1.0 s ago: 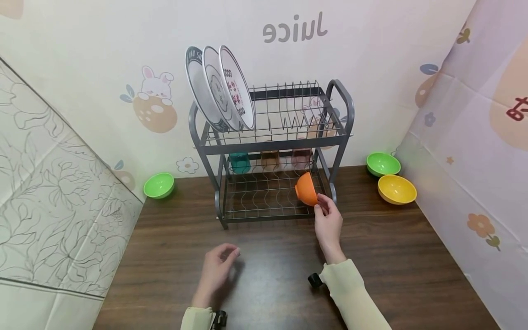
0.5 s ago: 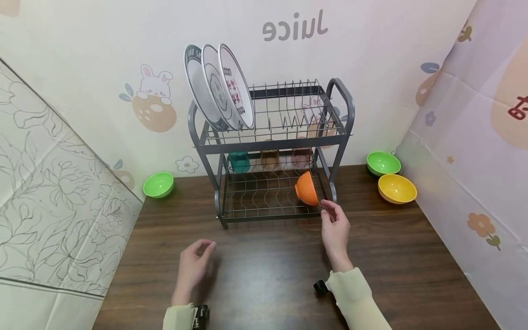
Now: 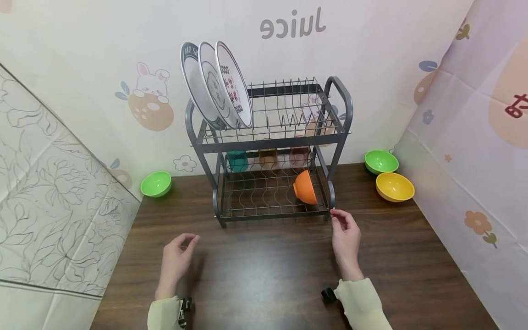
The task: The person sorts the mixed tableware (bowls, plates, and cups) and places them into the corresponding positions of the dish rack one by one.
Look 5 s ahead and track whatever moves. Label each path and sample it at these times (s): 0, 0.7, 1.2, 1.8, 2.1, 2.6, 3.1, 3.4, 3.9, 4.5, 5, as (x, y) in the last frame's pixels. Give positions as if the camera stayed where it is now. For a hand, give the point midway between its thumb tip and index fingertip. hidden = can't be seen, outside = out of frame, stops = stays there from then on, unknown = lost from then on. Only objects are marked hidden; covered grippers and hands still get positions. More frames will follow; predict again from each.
green bowl: (156, 184) (156, 184) (156, 184) (156, 184) (157, 183) (159, 188) (162, 198) (166, 206) (184, 231) (228, 241) (266, 261)
left hand: (203, 238) (181, 215) (179, 202) (171, 192) (172, 192) (176, 197) (176, 207) (181, 217) (196, 245) (236, 257) (269, 275)
right hand: (342, 214) (336, 229) (315, 242) (300, 256) (299, 256) (309, 250) (328, 245) (331, 246) (327, 245) (317, 248) (297, 259)

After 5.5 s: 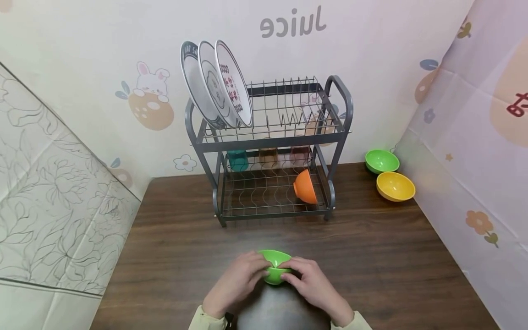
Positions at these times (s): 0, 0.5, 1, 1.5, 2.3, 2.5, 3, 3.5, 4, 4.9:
green bowl: (275, 266) (273, 262) (277, 248) (282, 216) (289, 191) (290, 190) stops
left hand: (280, 272) (275, 263) (256, 250) (221, 245) (235, 250) (245, 252) (268, 262) (276, 267) (269, 267) (239, 258)
right hand: (286, 275) (288, 270) (296, 256) (305, 224) (307, 200) (307, 198) (310, 195) (308, 198) (308, 201) (330, 212)

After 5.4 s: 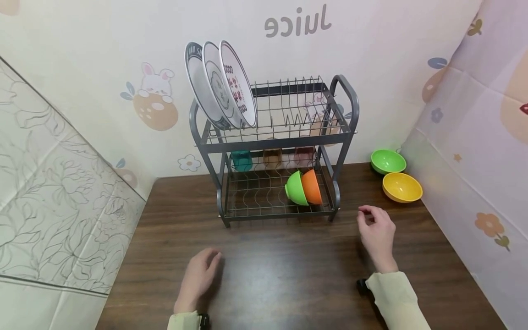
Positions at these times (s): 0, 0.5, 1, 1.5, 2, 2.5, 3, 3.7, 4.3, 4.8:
yellow bowl: (402, 188) (402, 188) (402, 188) (403, 188) (392, 196) (390, 204) (379, 209) (354, 224) (311, 249) (285, 267)
left hand: (226, 255) (240, 255) (264, 262) (279, 270) (275, 269) (251, 257) (235, 254) (254, 256) (280, 257) (286, 262)
right hand: (370, 211) (386, 197) (390, 196) (391, 194) (386, 203) (384, 212) (379, 217) (364, 236) (324, 256) (297, 268)

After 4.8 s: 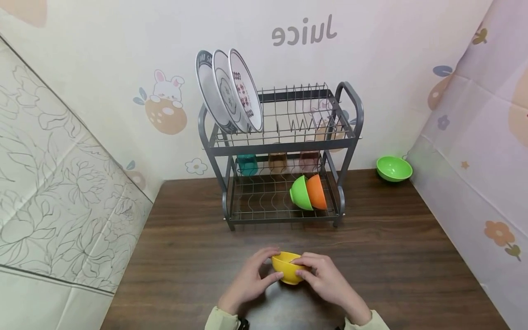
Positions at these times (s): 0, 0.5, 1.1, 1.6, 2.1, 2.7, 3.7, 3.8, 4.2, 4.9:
yellow bowl: (289, 268) (287, 274) (284, 269) (284, 274) (287, 275) (276, 248) (271, 200) (271, 198) (276, 193) (285, 193)
left hand: (290, 265) (290, 277) (289, 261) (286, 267) (292, 274) (279, 251) (280, 206) (281, 204) (287, 201) (301, 204)
right hand: (301, 270) (299, 269) (301, 267) (298, 270) (301, 264) (322, 253) (355, 245) stops

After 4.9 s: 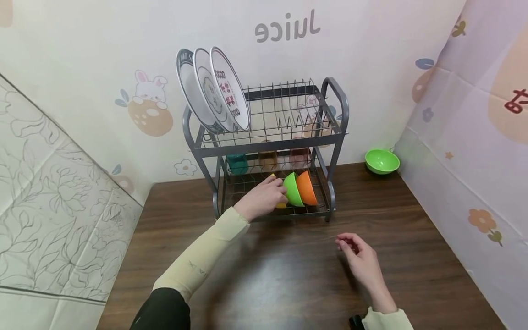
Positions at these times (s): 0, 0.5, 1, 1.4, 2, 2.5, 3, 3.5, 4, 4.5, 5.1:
left hand: (292, 202) (299, 205) (300, 207) (302, 212) (301, 240) (280, 248) (252, 251) (235, 254) (247, 257) (269, 262) (268, 263)
right hand: (348, 240) (333, 243) (322, 247) (334, 242) (366, 233) (368, 223) (375, 206) (382, 187) (376, 180) (374, 183) (381, 172)

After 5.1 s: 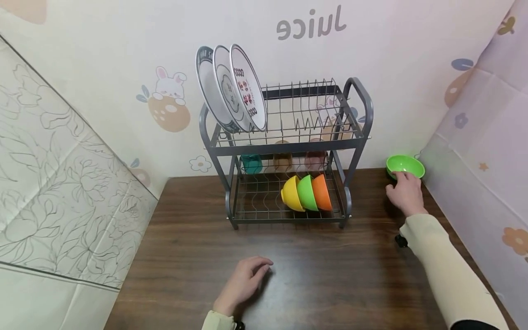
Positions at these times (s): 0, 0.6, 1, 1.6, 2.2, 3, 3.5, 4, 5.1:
green bowl: (405, 168) (399, 179) (400, 187) (402, 201) (395, 224) (336, 261) (294, 271) (288, 278) (266, 236)
left hand: (279, 267) (273, 266) (263, 262) (245, 260) (246, 260) (282, 267) (291, 260) (292, 273) (273, 238)
right hand: (403, 179) (398, 189) (395, 196) (399, 209) (399, 235) (346, 259) (298, 274) (294, 276) (339, 259)

